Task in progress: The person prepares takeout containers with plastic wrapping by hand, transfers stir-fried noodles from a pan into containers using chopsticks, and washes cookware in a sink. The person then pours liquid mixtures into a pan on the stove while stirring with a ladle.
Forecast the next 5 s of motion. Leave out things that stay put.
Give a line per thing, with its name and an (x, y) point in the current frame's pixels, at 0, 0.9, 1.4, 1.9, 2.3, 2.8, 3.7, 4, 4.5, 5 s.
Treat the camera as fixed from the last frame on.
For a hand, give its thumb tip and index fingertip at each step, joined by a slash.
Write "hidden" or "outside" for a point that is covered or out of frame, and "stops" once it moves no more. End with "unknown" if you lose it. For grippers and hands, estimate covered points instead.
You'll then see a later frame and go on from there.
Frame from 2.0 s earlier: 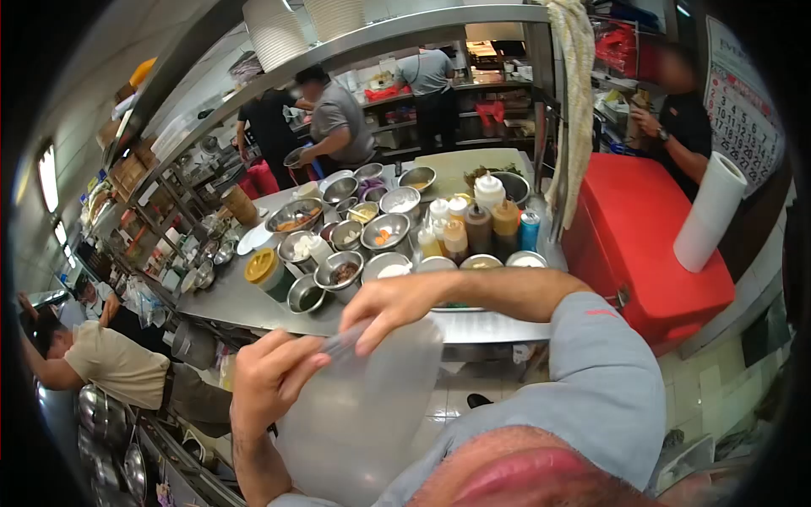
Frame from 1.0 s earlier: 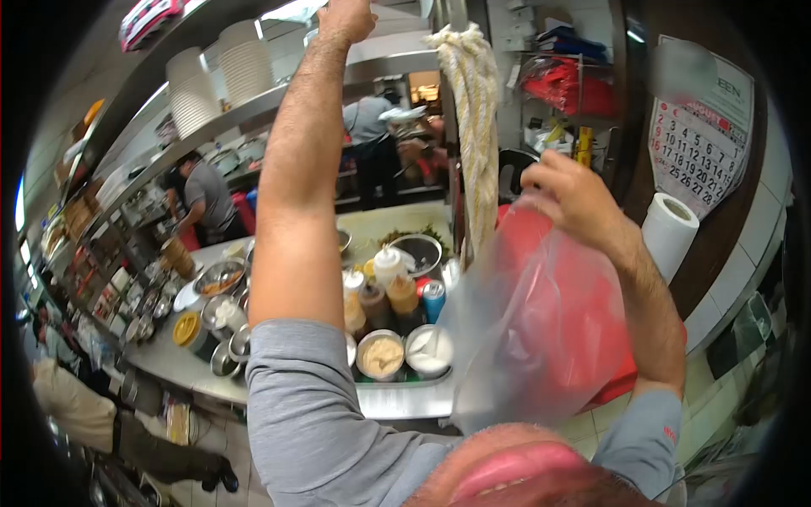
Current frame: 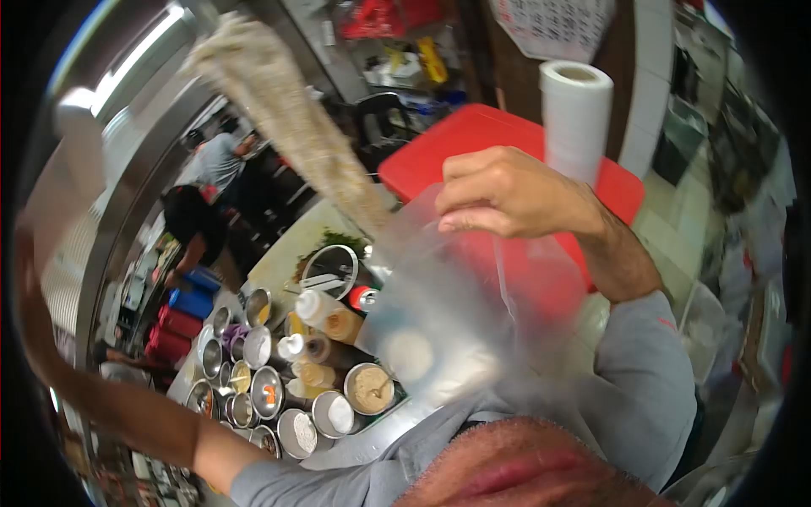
clear plastic sheet: (475, 298) (678, 269) (673, 299) (573, 357) (631, 305) (630, 234) (620, 172) (595, 137) (566, 129) (576, 135)
white paper takeout box: (63, 184) (538, 196) (537, 195) (537, 195) (537, 195) (542, 156) (516, 171) (523, 158) (512, 160) (522, 177)
white roll of plastic wrap: (575, 120) (575, 120) (575, 120) (576, 126) (608, 130) (654, 102) (477, 82) (412, 71) stops
left hand: (43, 247)/(43, 222) (581, 244)/(571, 230) (650, 305)/(641, 286) (527, 395)/(517, 388) (607, 280)/(583, 240) (592, 178)/(588, 186) (572, 172)/(571, 172) (554, 152)/(557, 155) (532, 149)/(537, 153) (538, 158)/(542, 161)
right hand: (454, 227)/(455, 209) (705, 161)/(698, 159) (669, 249)/(657, 239) (596, 109)/(573, 76) (634, 118)/(619, 92) (671, 96)/(661, 78) (476, 66)/(465, 63) (409, 59)/(404, 58) (400, 60)/(399, 57) (396, 57)/(397, 55)

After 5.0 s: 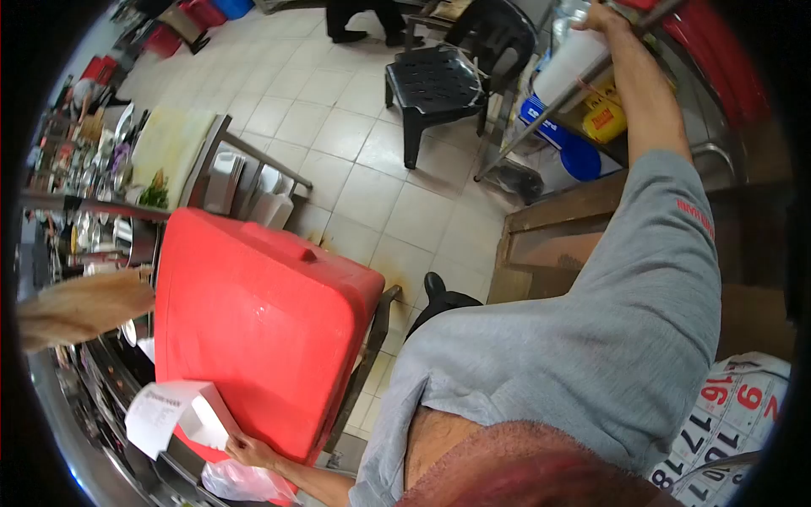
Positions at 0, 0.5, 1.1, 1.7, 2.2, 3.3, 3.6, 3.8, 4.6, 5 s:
clear plastic sheet: (243, 482) (241, 489) (251, 502) outside outside outside outside (197, 489) (238, 496) (203, 506)
white paper takeout box: (180, 416) (187, 411) (195, 413) (176, 382) (180, 455) (180, 455) (180, 455) (180, 455) (196, 470) (192, 504)
left hand: (232, 429)/(233, 432) (233, 429)/(233, 435) (245, 447)/(239, 448) outside outside outside outside/(121, 506) (122, 480)/(110, 463) (167, 452)/(163, 442) (174, 490)/(163, 475)
right hand: (582, 19)/(596, 22) (584, 32)/(589, 8) (355, 101)/(345, 71) (202, 410)/(185, 377) outside outside unknown

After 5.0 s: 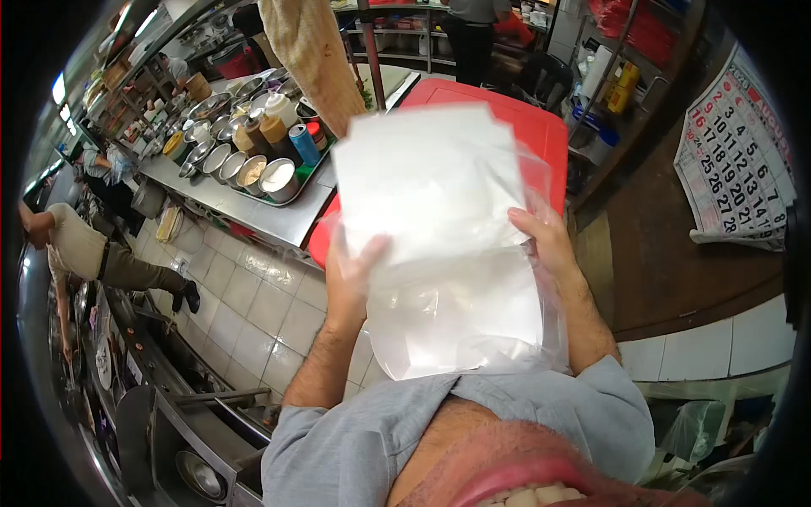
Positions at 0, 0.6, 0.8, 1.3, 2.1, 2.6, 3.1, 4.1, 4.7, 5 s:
clear plastic sheet: (456, 260) (504, 226) (502, 224) (441, 200) (458, 226) (443, 226) (450, 198) (444, 210) stops
white paper takeout box: (440, 241) (424, 181) (436, 179) (435, 182) (443, 202) (434, 214) (441, 192) (443, 201) stops
left hand: (383, 233)/(362, 209) (385, 185)/(371, 168) (399, 177)/(386, 159) (365, 157)/(387, 155) (380, 200)/(360, 176) (378, 186)/(359, 164) (373, 156)/(355, 148) (436, 272)/(451, 223) (434, 278)/(444, 239) (422, 254)/(431, 237)
right hand: (510, 197)/(502, 198) (551, 140)/(543, 136) (593, 118)/(566, 111) (495, 93)/(485, 95) (494, 183)/(516, 141) (486, 176)/(510, 157) (505, 152)/(516, 143) (533, 158)/(561, 145) (460, 265)/(437, 239) (460, 239)/(442, 232)

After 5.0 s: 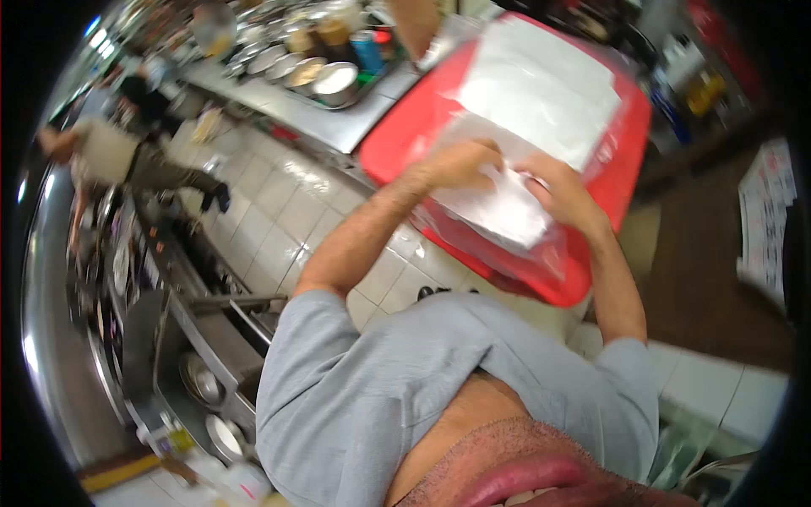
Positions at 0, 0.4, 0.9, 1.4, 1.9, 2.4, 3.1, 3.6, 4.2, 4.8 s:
clear plastic sheet: (520, 146) (518, 141) (344, 72) (159, 112) (147, 84) (144, 82) (167, 50) (170, 45) (196, 40) (199, 43)
white paper takeout box: (522, 133) (516, 134) (341, 70) (158, 112) (147, 84) (144, 80) (168, 48) (170, 44) (196, 39) (200, 41)
green jar with yellow lid: (224, 50) (224, 50) (224, 50) (224, 50) (224, 50) (224, 50) (176, 51) (206, 45) stops
left hand: (487, 184)/(500, 169) (486, 183)/(502, 167) (311, 152)/(321, 137) (197, 145)/(207, 141) (154, 134)/(154, 130) (141, 109)/(142, 105) (162, 73)/(168, 68) (179, 55)/(188, 50) (209, 60)/(218, 52) (216, 57)/(218, 47)
right hand: (534, 180)/(517, 166) (546, 209)/(538, 204) (403, 141)/(403, 140) (225, 134)/(228, 134) (166, 118)/(158, 120) (200, 72)/(214, 56) (203, 54)/(208, 46) (208, 55)/(210, 57) (208, 56)/(223, 49) (220, 61)/(227, 62)

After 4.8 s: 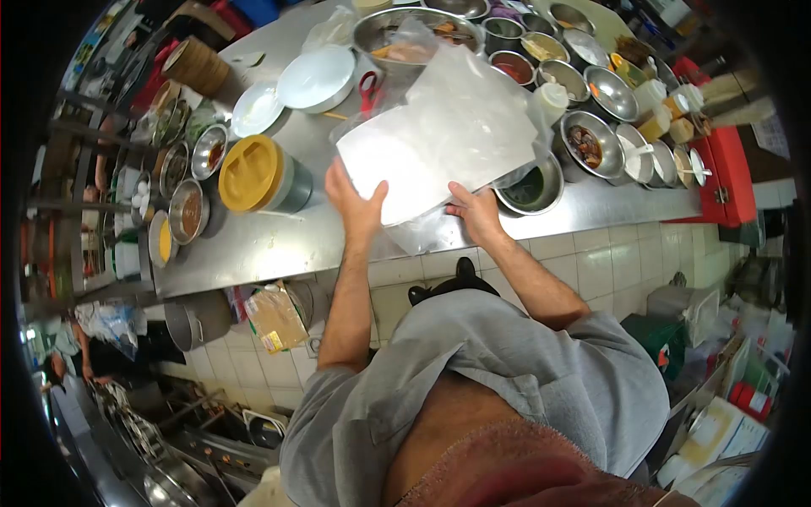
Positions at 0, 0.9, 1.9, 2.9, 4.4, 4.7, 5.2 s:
clear plastic sheet: (437, 146) (383, 48) stops
white paper takeout box: (435, 139) (381, 49) stops
wooden chopsticks: hidden hidden (334, 493) outside outside outside (337, 492)
frying pan of noodles: hidden outside outside outside outside outside (387, 494)
left hand: (384, 180)/(341, 158) (346, 416)/(329, 429) outside outside outside outside (537, 459)/(533, 465)
right hand: (454, 183)/(455, 178) (305, 368)/(303, 364) outside outside outside outside outside

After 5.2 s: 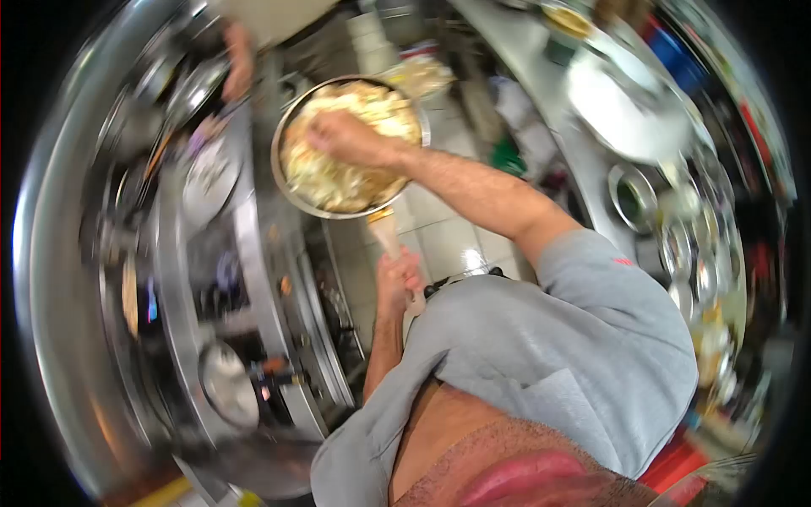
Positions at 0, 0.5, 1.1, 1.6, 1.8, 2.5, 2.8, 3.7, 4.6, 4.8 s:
wooden chopsticks: (322, 123) (462, 88) (448, 112) (434, 142) stops
frying pan of noodles: (350, 147) (533, 100) (456, 61) (429, 124) (430, 132) (428, 131) (427, 130) (429, 119) (461, 113) (469, 111)
left hand: (414, 253)/(404, 254) (510, 219)/(499, 217) (463, 166)/(453, 164) (447, 182)/(441, 181) (450, 181)/(444, 179) (447, 184)/(442, 184) (452, 188)/(445, 187) (446, 184)/(440, 183) (458, 194)/(451, 192) (461, 193)/(454, 191)
right hand: (306, 135)/(317, 135) (523, 79)/(520, 76) (482, 103)/(471, 91) (576, 126)/(582, 129) (593, 119)/(599, 122) (579, 86)/(585, 84) (561, 69)/(565, 66) (569, 79)/(573, 77) (528, 138)/(529, 136) (538, 125)/(539, 122)

